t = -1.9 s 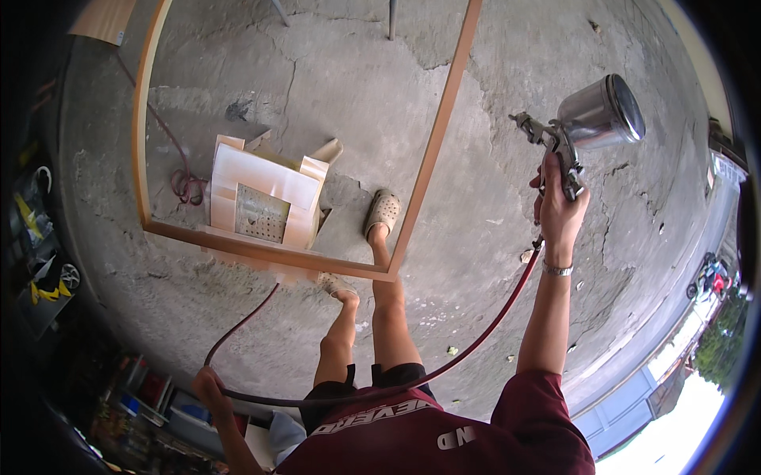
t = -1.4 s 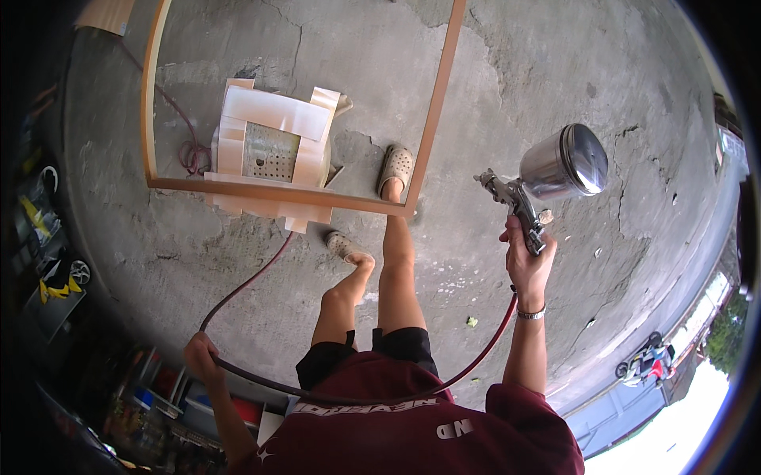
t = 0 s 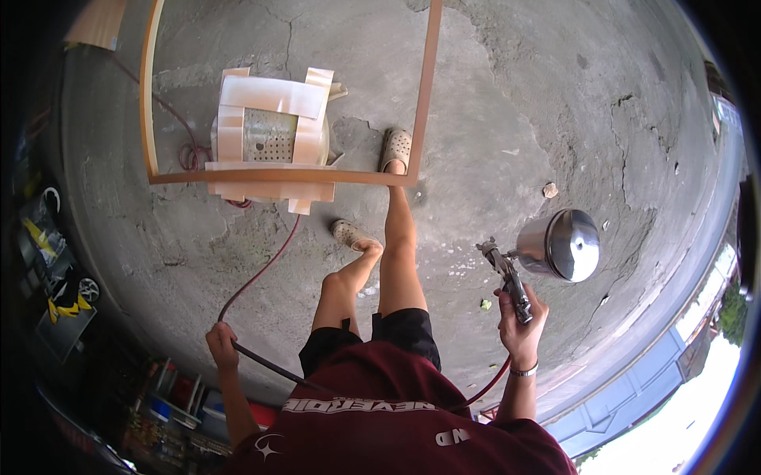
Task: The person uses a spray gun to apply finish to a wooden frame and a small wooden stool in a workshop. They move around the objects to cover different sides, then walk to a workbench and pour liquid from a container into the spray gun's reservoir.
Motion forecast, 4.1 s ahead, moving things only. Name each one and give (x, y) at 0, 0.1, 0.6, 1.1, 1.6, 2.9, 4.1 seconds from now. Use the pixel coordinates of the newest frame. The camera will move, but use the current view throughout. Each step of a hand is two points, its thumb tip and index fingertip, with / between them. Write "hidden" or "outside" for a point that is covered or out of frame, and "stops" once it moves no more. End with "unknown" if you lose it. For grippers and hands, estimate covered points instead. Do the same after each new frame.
metal spray gun with cup: (529, 255) (548, 239) (640, 148) (592, 19) outside hidden (528, 142)
red air hose: (297, 380) (322, 382) (334, 352) (496, 308) (535, 285) (528, 143) (466, 372)
left hand: (220, 323)/(229, 340) (232, 319)/(239, 337) (286, 315)/(288, 339) (315, 306)/(325, 331) (334, 307)/(351, 333) (359, 278)/(379, 310) (311, 348)/(325, 361)
right hand: (499, 293)/(507, 283) (516, 275)/(522, 266) (616, 171)/(606, 166) (591, 65)/(591, 69) (543, 8)/(554, 15) unknown

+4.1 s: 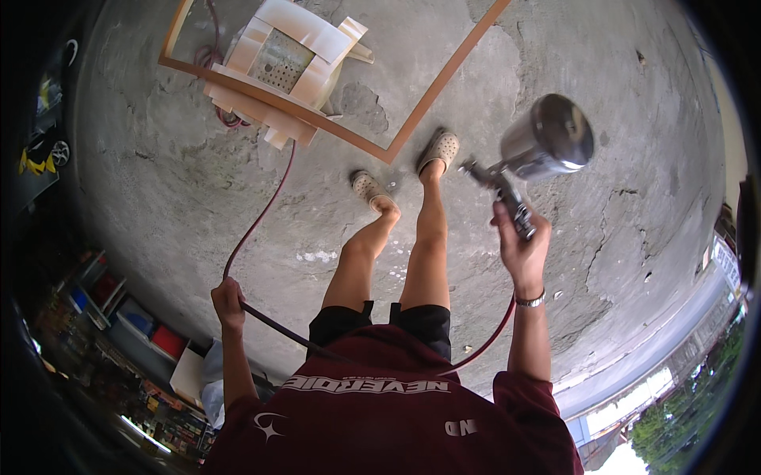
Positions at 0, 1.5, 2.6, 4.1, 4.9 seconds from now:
metal spray gun with cup: (517, 160) (655, 20) (663, 438) (187, 42) (200, 40)
red air hose: (369, 367) (476, 169) (244, 273) (152, 252) (145, 244)
left hand: (227, 277)/(236, 298) (335, 283)/(312, 288) (185, 261)/(189, 264) (82, 211)/(85, 207) (77, 197)/(80, 194)
right hand: (496, 206)/(502, 209) outside/(638, 6) (429, 458)/(422, 371) (174, 68)/(191, 79) (186, 63)/(199, 74)

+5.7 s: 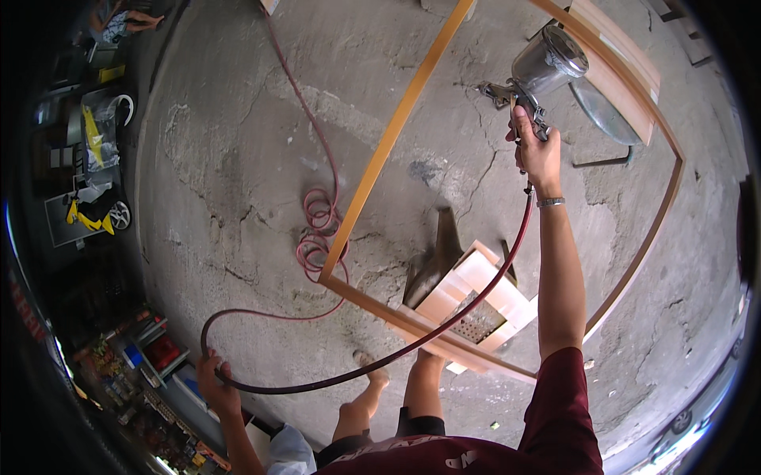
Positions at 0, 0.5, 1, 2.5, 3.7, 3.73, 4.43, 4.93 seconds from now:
metal spray gun with cup: (527, 83) (563, 16) (560, 50) (483, 175) (442, 233) (453, 234) (396, 309) (447, 199)
red air hose: (398, 354) (416, 296) (417, 340) (360, 419) (348, 436) (348, 437) (313, 458) (354, 427)
left hand: (226, 363)/(218, 360) (233, 352)/(224, 348) (220, 346)/(214, 340) (209, 374)/(208, 367) (219, 396)/(219, 389) (219, 397)/(219, 390) (212, 391)/(214, 384) (212, 383)/(213, 376)
right hand: (517, 106)/(512, 132) (549, 21)/(540, 43) (550, 61)/(537, 81) (465, 209)/(465, 222) (424, 267)/(427, 269) (432, 258)/(433, 264) (386, 339)/(394, 337) (430, 231)/(435, 236)

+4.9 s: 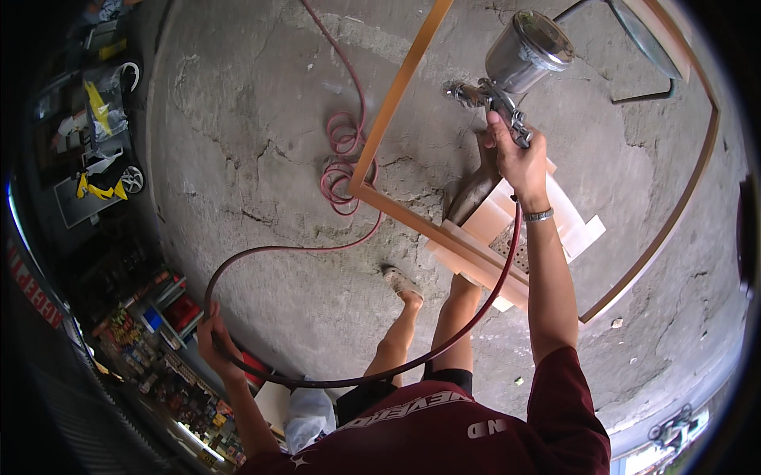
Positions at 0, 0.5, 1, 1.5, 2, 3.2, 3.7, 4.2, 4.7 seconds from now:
metal spray gun with cup: (503, 83) (569, 53) (496, 137) (565, 1) outside outside (576, 5) outside (556, 49)
red air hose: (386, 374) (410, 335) (369, 400) (426, 308) (443, 233) (437, 201) (422, 317) (425, 317) (409, 351)
left hand: (216, 323)/(218, 315) (209, 309)/(214, 305) (211, 300)/(216, 298) (210, 270)/(212, 271) (209, 239)/(209, 233) (212, 242)/(213, 252) (205, 258)/(210, 259) (216, 278)/(219, 281) (214, 295)/(220, 298)
right hand: (487, 116)/(490, 128) (549, 70)/(536, 91) (485, 178)/(487, 187) (551, 19)/(546, 44) outside unknown

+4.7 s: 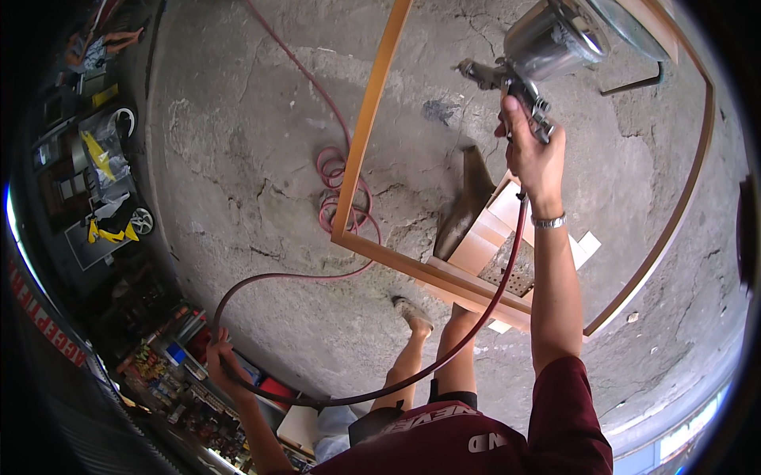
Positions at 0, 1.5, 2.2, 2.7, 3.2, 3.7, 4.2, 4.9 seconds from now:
metal spray gun with cup: (521, 67) (470, 180) (425, 261) (487, 69) outside outside outside (459, 179)
red air hose: (404, 384) (371, 417) (360, 439) (399, 380) (419, 310) (416, 253) (418, 253) (359, 409)
left hand: (222, 347)/(229, 347) (230, 366)/(237, 366) (234, 369)/(243, 372) (227, 351)/(234, 351) (211, 318)/(217, 325) (211, 300)/(214, 307) (219, 317)/(219, 322) (225, 344)/(231, 346)
right hand: (504, 99)/(501, 123) (450, 221)/(457, 223) (416, 304)/(427, 296) (470, 108)/(477, 119) outside/(508, 18) outside outside (442, 229)/(456, 226)

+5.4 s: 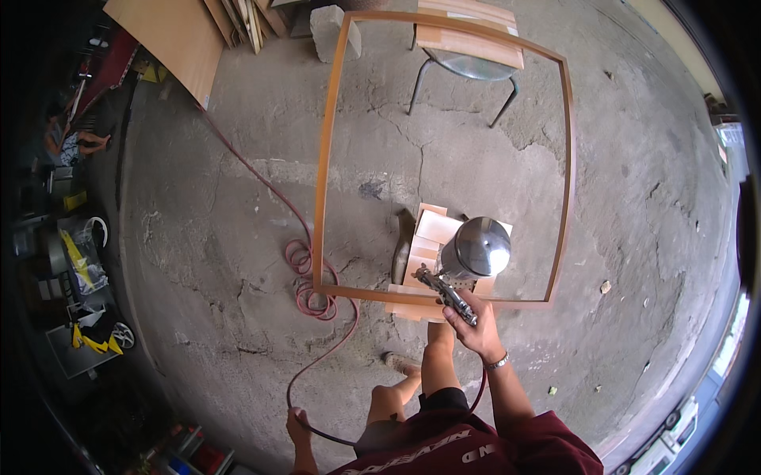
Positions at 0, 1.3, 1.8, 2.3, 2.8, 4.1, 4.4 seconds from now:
metal spray gun with cup: (454, 271) outside outside (367, 472) (288, 429) (154, 242) (131, 214)
red air hose: (345, 442) (350, 379) (341, 381) (248, 339) (191, 272) (218, 85) (208, 67)
left hand: (302, 410)/(299, 409) (251, 334)/(251, 341) (227, 304)/(231, 306) (193, 189)/(201, 195) (166, 100)/(179, 102) outside (279, 9)/(284, 2)
right hand: (443, 305)/(447, 299) outside/(462, 468) outside/(477, 458) (285, 431)/(315, 394) (230, 353)/(273, 320) (155, 170)/(173, 172) (132, 162)/(153, 168)

